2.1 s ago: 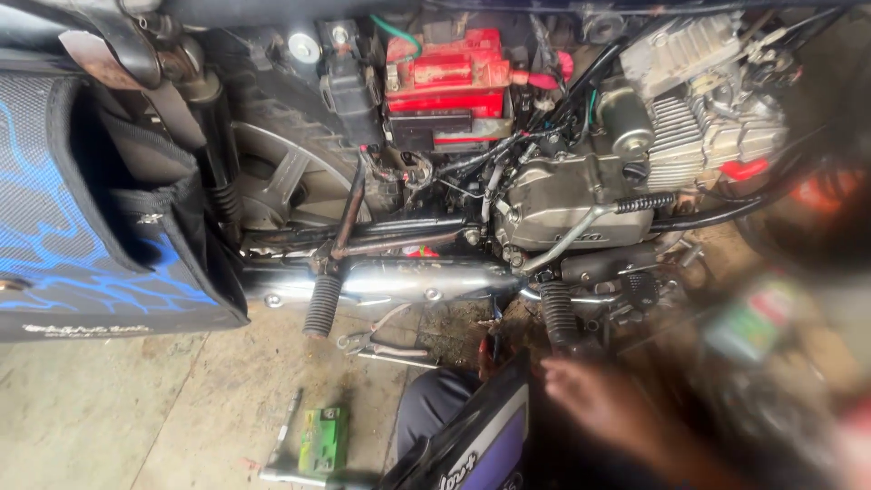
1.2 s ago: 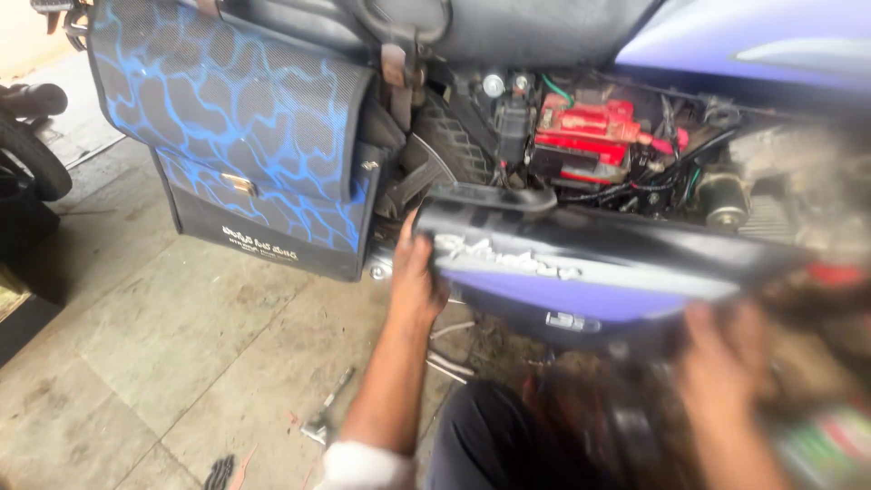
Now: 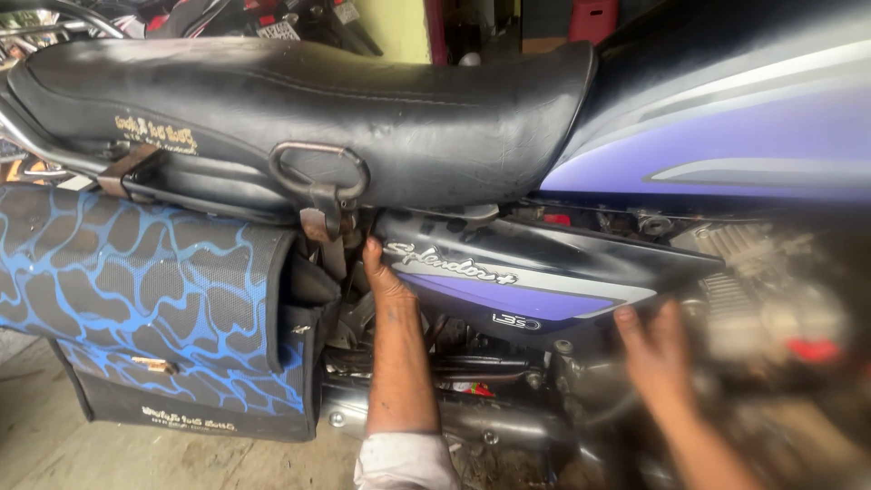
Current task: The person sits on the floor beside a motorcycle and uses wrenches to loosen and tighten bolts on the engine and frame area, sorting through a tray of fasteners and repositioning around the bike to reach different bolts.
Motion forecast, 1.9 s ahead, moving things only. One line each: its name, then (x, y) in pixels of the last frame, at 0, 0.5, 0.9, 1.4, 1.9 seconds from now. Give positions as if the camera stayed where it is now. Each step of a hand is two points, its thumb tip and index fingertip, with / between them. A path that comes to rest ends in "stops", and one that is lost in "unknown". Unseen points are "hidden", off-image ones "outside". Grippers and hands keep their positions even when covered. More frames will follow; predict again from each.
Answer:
black and purple motorcycle side cover: (524, 276) (523, 270) (527, 271) (516, 259) (516, 253)
left hand: (375, 243)/(397, 219) (376, 241)/(390, 215) (387, 258)/(379, 218) (439, 260)/(381, 218) (441, 260)/(384, 224)
right hand: (623, 308)/(640, 290) (641, 306)/(672, 298) (640, 302)/(660, 303) (640, 279)/(657, 259) (667, 227)/(680, 243)

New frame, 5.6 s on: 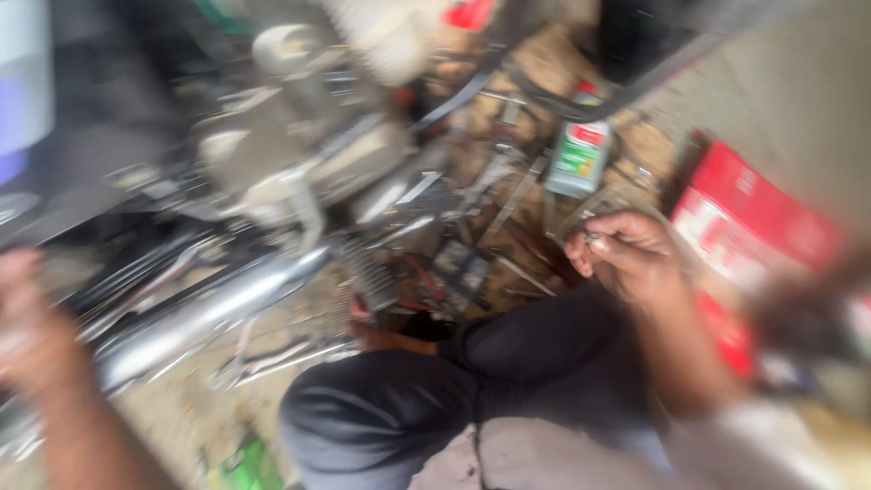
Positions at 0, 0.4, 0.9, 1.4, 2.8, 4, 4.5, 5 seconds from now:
black and purple motorcycle side cover: (54, 136) outside outside outside outside outside outside outside
small metal bolt: (595, 238) (329, 268) (156, 134) (132, 148) (149, 139) stops
left hand: (17, 300)/(4, 271) (45, 241)/outside (125, 183)/outside (131, 167)/(32, 192) (156, 145)/(161, 147) (164, 150)/(182, 165) (156, 160)/(134, 143) (167, 140)/(161, 125)
right hand: (601, 244)/(592, 229) (360, 272)/(344, 249) (178, 135)/(169, 111) (162, 154)/(162, 140) (148, 126)/(168, 133) (480, 264)/(484, 261) (637, 264)/(656, 234) (503, 457)/(435, 340)

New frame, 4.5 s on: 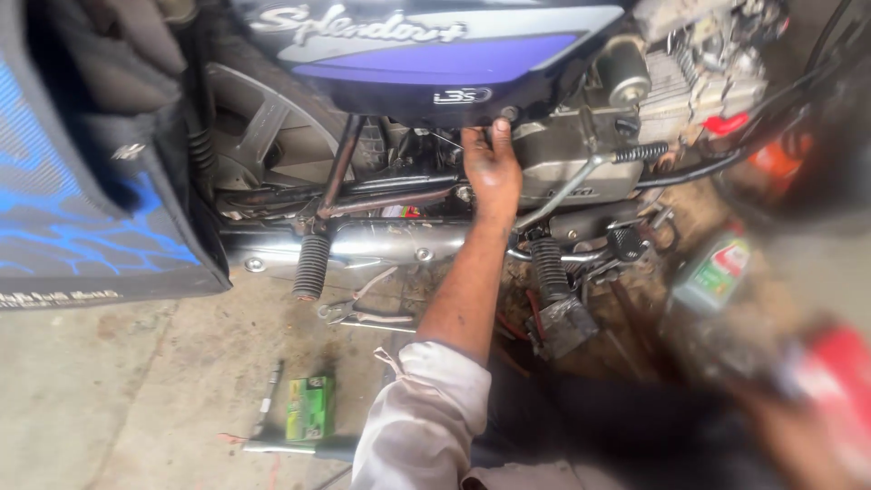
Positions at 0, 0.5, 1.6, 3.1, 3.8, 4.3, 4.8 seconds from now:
black and purple motorcycle side cover: (435, 52) (472, 33) (484, 27) (502, 8) stops
blue T-handle socket wrench: hidden (689, 246) (604, 234) (568, 227) (555, 257) (534, 266) (543, 282)
left hand: (502, 120)/(490, 105) (518, 113)/(512, 103) (519, 113)/(516, 122) (594, 392)/(617, 352) (587, 404)/(610, 336) (561, 409)/(530, 339) (589, 458)/(546, 448)
right hand: (749, 380)/(769, 366) (780, 368)/(785, 271) (704, 384)/(654, 319) (549, 158)/(538, 175) (522, 127)/(521, 148) stops

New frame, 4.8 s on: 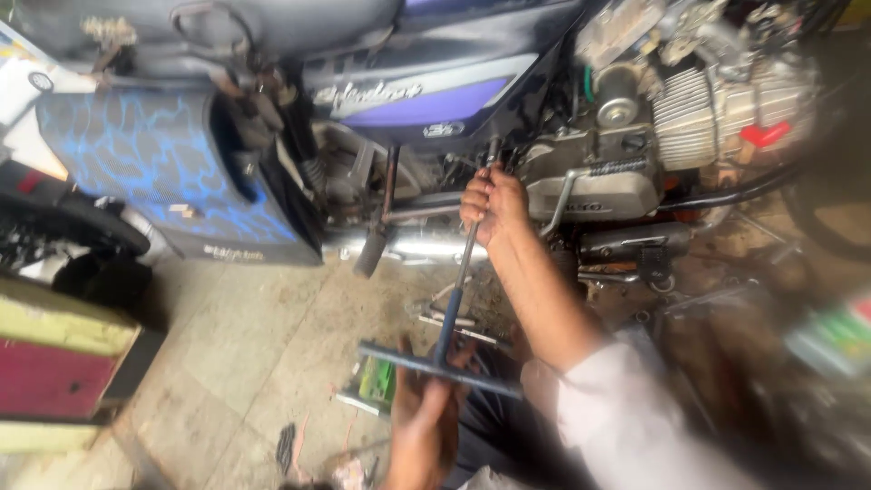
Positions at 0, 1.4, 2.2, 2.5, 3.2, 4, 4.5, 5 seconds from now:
left hand: (447, 384)/(386, 343) (438, 350)/(437, 298) (434, 342)/(421, 290) (453, 345)/(439, 311) (430, 354)/(423, 309) (437, 350)/(433, 303) (458, 346)/(436, 304) (456, 349)/(442, 298)
right hand: (491, 163)/(485, 175) (477, 218)/(464, 248) (485, 207)/(469, 229) (485, 208)/(474, 231) (490, 203)/(476, 225) (495, 194)/(481, 217) (494, 191)/(479, 211) (496, 190)/(485, 210)

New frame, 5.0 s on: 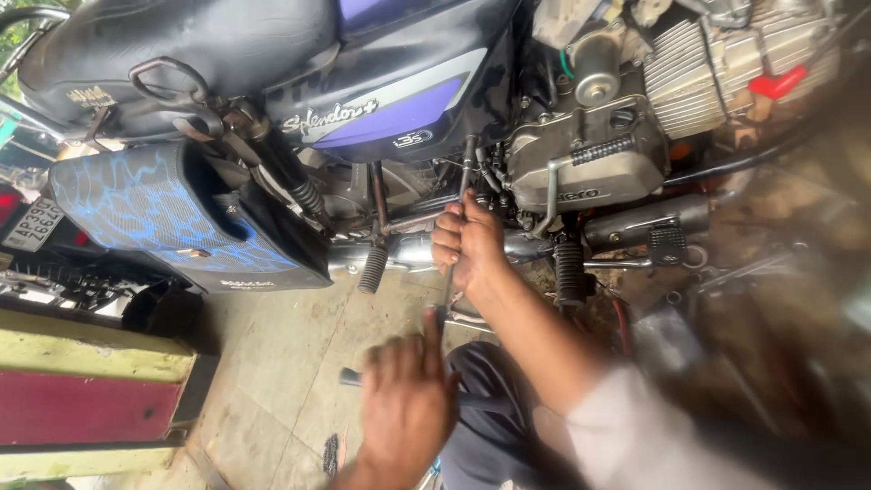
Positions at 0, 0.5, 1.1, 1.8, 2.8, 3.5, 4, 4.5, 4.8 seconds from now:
blue T-handle socket wrench: (448, 283) (446, 280) (440, 290) (438, 278) (428, 310) (438, 282) (412, 299) (401, 288) (369, 292)
left hand: (441, 368)/(414, 319) (446, 357)/(429, 318) (420, 389)/(348, 370) (426, 371)/(398, 338) (423, 374)/(411, 338) (456, 361)/(433, 339) (380, 428)/(375, 380) (384, 368)/(361, 363) (301, 345)/(306, 332)
right hand: (469, 188)/(459, 212) (469, 182)/(458, 203) (464, 184)/(457, 200) (469, 177)/(459, 193) (435, 462)/(415, 360) (464, 403)/(472, 361) (385, 422)/(411, 374) (453, 402)/(414, 360) (427, 401)/(406, 370)

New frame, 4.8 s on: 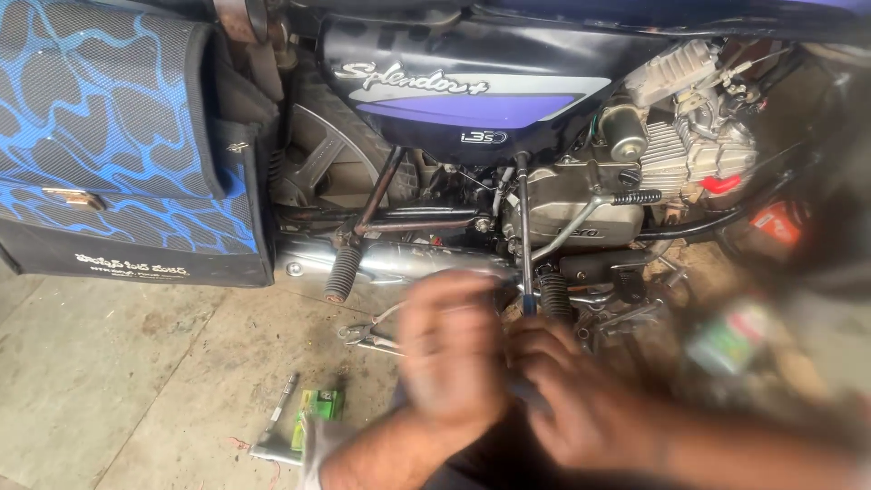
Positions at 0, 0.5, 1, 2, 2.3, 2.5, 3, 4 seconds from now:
left hand: (485, 321)/(490, 307) (575, 426)/(539, 330) (468, 368)/(452, 319) (507, 388)/(510, 358) (470, 372)/(477, 342) (431, 315)/(414, 271) (695, 336)/(712, 271) (467, 385)/(476, 372)
right hand: (534, 410)/(509, 373) (499, 406)/(535, 357) (650, 403)/(574, 322) (506, 372)/(528, 260) (585, 387)/(553, 337) (561, 403)/(546, 351) (501, 385)/(494, 329) (537, 405)/(519, 355)

